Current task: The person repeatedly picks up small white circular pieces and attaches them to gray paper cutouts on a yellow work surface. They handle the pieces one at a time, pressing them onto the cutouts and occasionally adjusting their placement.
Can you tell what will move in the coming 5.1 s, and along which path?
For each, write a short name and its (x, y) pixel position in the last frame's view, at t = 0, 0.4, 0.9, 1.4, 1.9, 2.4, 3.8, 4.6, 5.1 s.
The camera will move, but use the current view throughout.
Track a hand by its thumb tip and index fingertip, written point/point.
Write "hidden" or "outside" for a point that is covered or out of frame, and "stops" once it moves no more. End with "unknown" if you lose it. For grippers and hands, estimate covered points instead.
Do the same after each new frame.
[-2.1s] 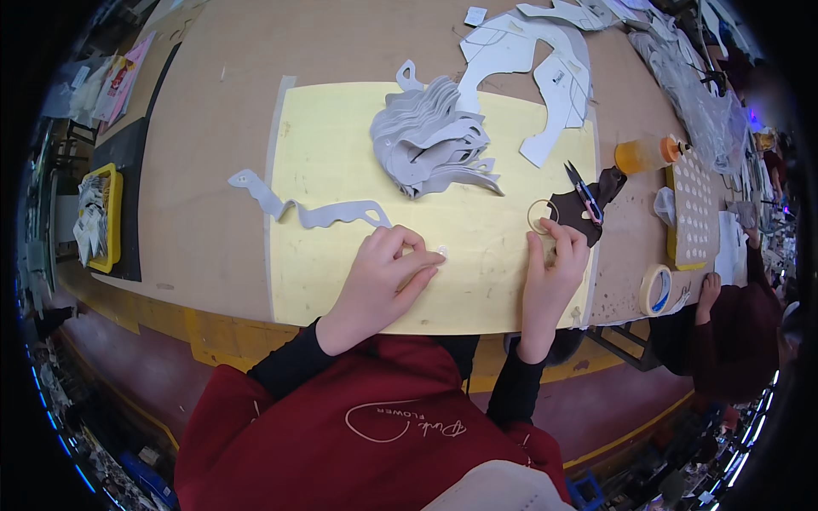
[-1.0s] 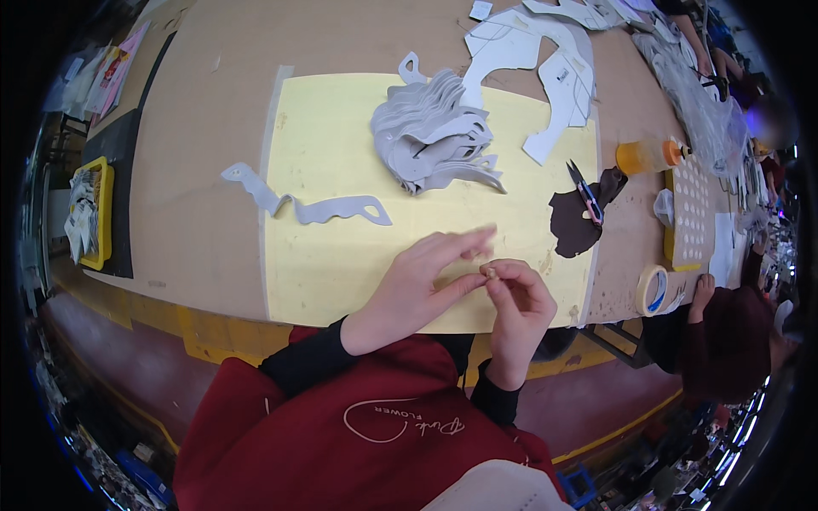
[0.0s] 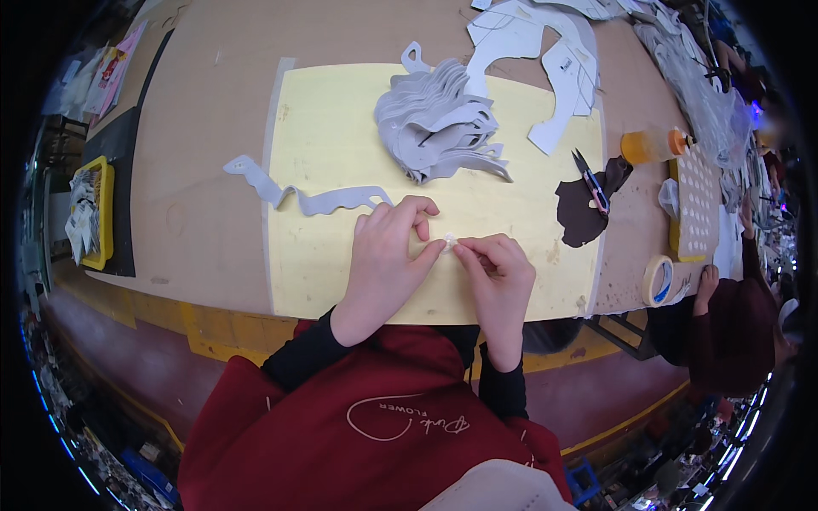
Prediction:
small beige rubber lump: hidden hidden hidden hidden hidden (590, 286) (473, 228) (522, 221) (522, 221)
left hand: (438, 243)/(432, 215) (439, 246)/(432, 222) (438, 249)/(435, 222) (441, 247)/(448, 218) (441, 246)/(446, 223) (424, 240)/(437, 218) (439, 266)/(448, 252) (413, 197)/(413, 177) (431, 131)/(431, 130)
right hand: (460, 249)/(464, 242) (460, 250)/(466, 251) (460, 242)/(467, 241) (459, 250)/(471, 260) (458, 259)/(468, 268) (588, 287)/(592, 284) (481, 232)/(484, 222) (551, 232)/(555, 232) (500, 264)/(492, 242)

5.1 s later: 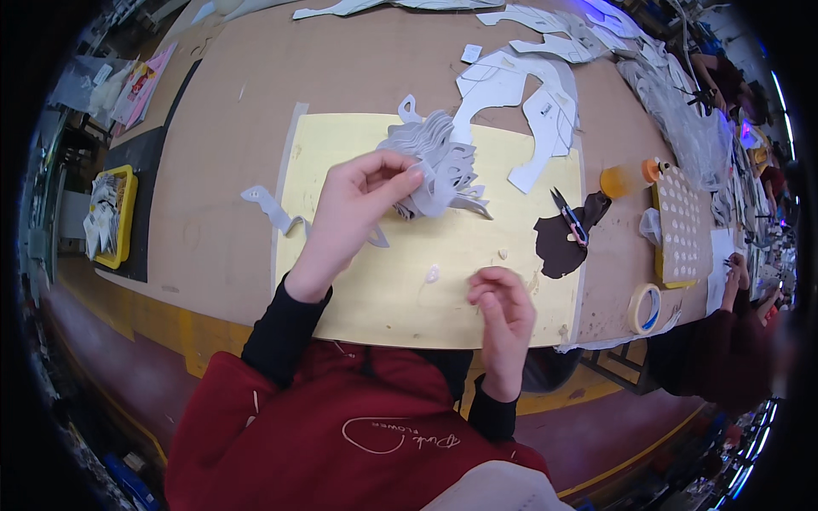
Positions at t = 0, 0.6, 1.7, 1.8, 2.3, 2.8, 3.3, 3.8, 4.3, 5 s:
gray wavy cutout strip: (432, 189) (468, 306) (431, 328) stops
left hand: (417, 173)/(419, 173) (431, 348)/(441, 334) (416, 296)/(415, 290) (417, 294)/(416, 287) (421, 290)/(418, 278) (423, 289)/(418, 276) (423, 286)/(412, 280) (424, 285)/(410, 281) (423, 284)/(411, 279) (428, 289)/(417, 268)
right hand: (480, 292)/(474, 272) (458, 314)/(475, 265) (443, 282)/(449, 279) (444, 279)/(450, 278) (444, 279)/(451, 280) (445, 287)/(452, 288) (443, 286)/(452, 287) unknown

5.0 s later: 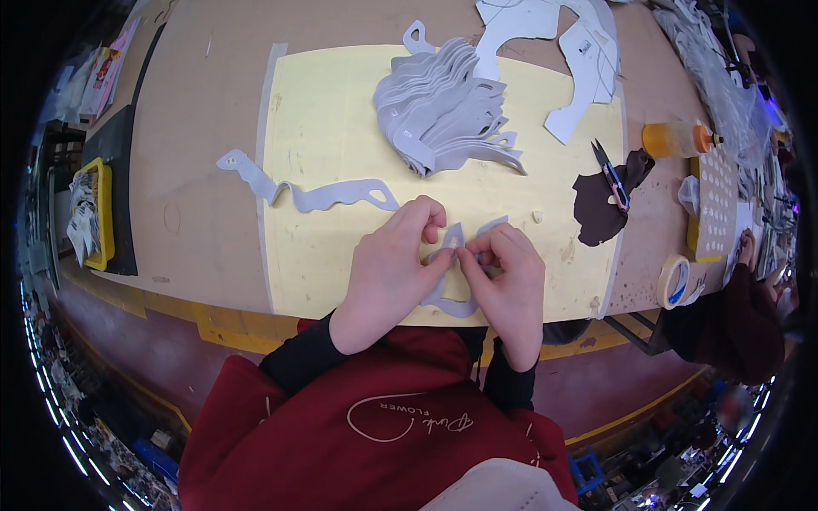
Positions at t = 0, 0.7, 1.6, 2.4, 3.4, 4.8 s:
left hand: (446, 254)/(433, 230) (446, 254)/(438, 218) (445, 250)/(447, 219) (443, 246)/(448, 221) (441, 241)/(448, 220) (443, 234)/(446, 221)

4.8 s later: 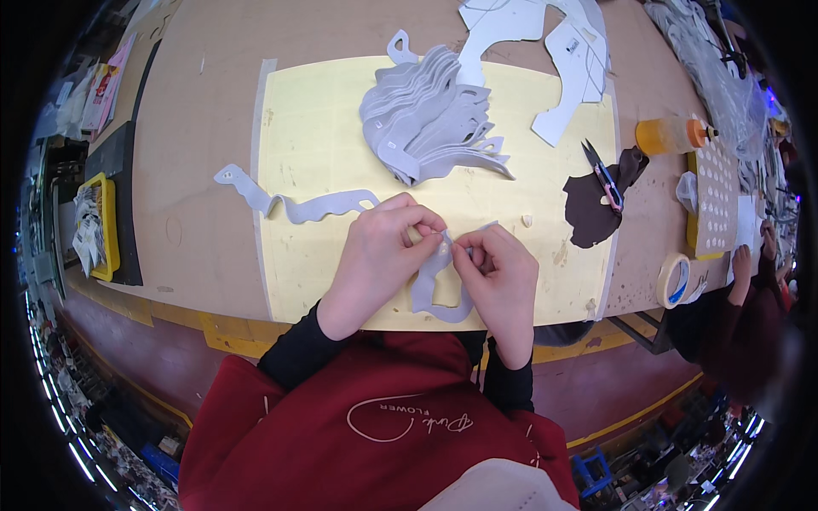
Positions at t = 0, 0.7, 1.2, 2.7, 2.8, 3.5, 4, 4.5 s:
gray wavy cutout strip: (440, 312) (441, 308) (439, 310) (443, 298) (443, 296) (450, 283) (462, 268) (469, 267)
left hand: (435, 240)/(438, 228) (437, 237)/(438, 216) (438, 237)/(436, 218) (436, 258)/(455, 223) (432, 253)/(452, 225) (450, 228)/(453, 219) (450, 246)/(459, 216) (466, 261)/(454, 264)
right hand: (459, 250)/(464, 248) (461, 248)/(462, 239) (457, 242)/(465, 244) (499, 249)/(502, 245) (492, 250)/(495, 245) (499, 267)/(502, 262) (461, 264)/(461, 260) (481, 255)/(482, 257)

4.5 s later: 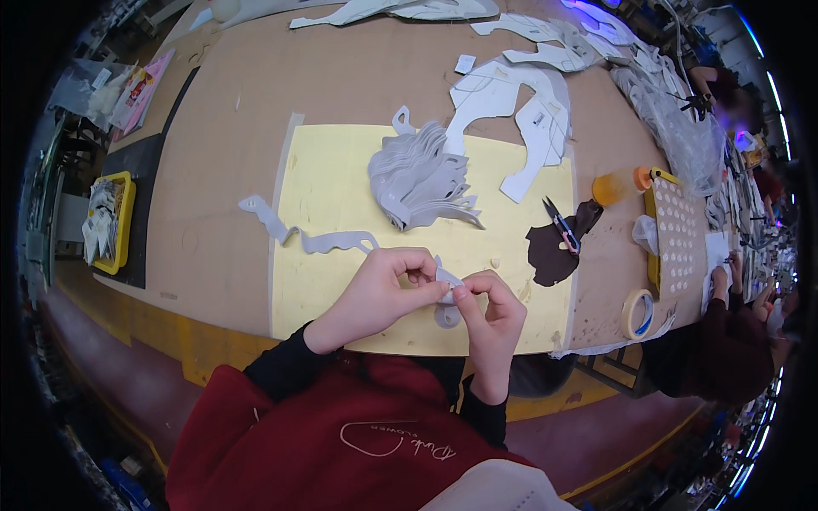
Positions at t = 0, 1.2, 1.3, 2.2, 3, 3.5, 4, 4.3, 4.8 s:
gray wavy cutout strip: (446, 296) (436, 277) (433, 276) (435, 288) stops
small beige rubber lump: (493, 263) (459, 271) (455, 267) (446, 262) (442, 264) (466, 271) (446, 270) (444, 262) (448, 263)
left hand: (444, 290)/(434, 293) (431, 255)/(421, 258) (431, 255)/(419, 258) (434, 268)/(427, 269) (431, 268)/(419, 269) (430, 263)/(414, 267) (431, 267)/(418, 268) stops
right hand: (456, 287)/(457, 289) (454, 275)/(465, 261) (447, 275)/(457, 259) (447, 269)/(452, 258) (442, 275)/(445, 260) (461, 279)/(465, 263) (442, 278)/(450, 267) (445, 270)/(449, 261) (447, 270)/(453, 259)

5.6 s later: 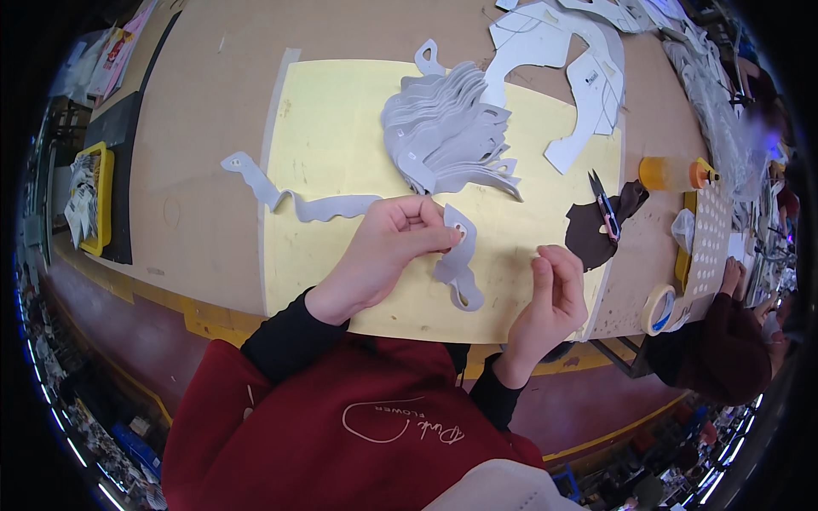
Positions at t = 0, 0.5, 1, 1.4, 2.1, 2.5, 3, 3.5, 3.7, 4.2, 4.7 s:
gray wavy cutout strip: (458, 261) (451, 265) (459, 270) (462, 268) (463, 267) (465, 281) (463, 295) (472, 305) (473, 304) (460, 287) (494, 284)
small white round piece: (459, 230) (462, 237) (467, 241) (468, 239) (467, 241) (471, 265) (464, 299) (472, 303) (475, 298) hidden hidden
left hand: (451, 236)/(438, 238) (455, 245)/(440, 249) (462, 249)/(447, 253) (459, 244)/(441, 239) (460, 248)/(442, 222) (457, 267)/(463, 241) (448, 305)/(451, 297) (458, 304)/(462, 300) (459, 297)/(464, 294) (464, 303)/(447, 298) (489, 288)/(469, 292)
right hand: (533, 258)/(536, 250) (472, 244)/(494, 235) (512, 237)/(528, 256) (522, 246)/(527, 238) (557, 259)/(555, 240) (473, 273)/(477, 270) (471, 293)/(479, 295) (480, 295)/(490, 299) (482, 292)/(490, 296) (475, 294)/(484, 298) (508, 280)/(505, 281)

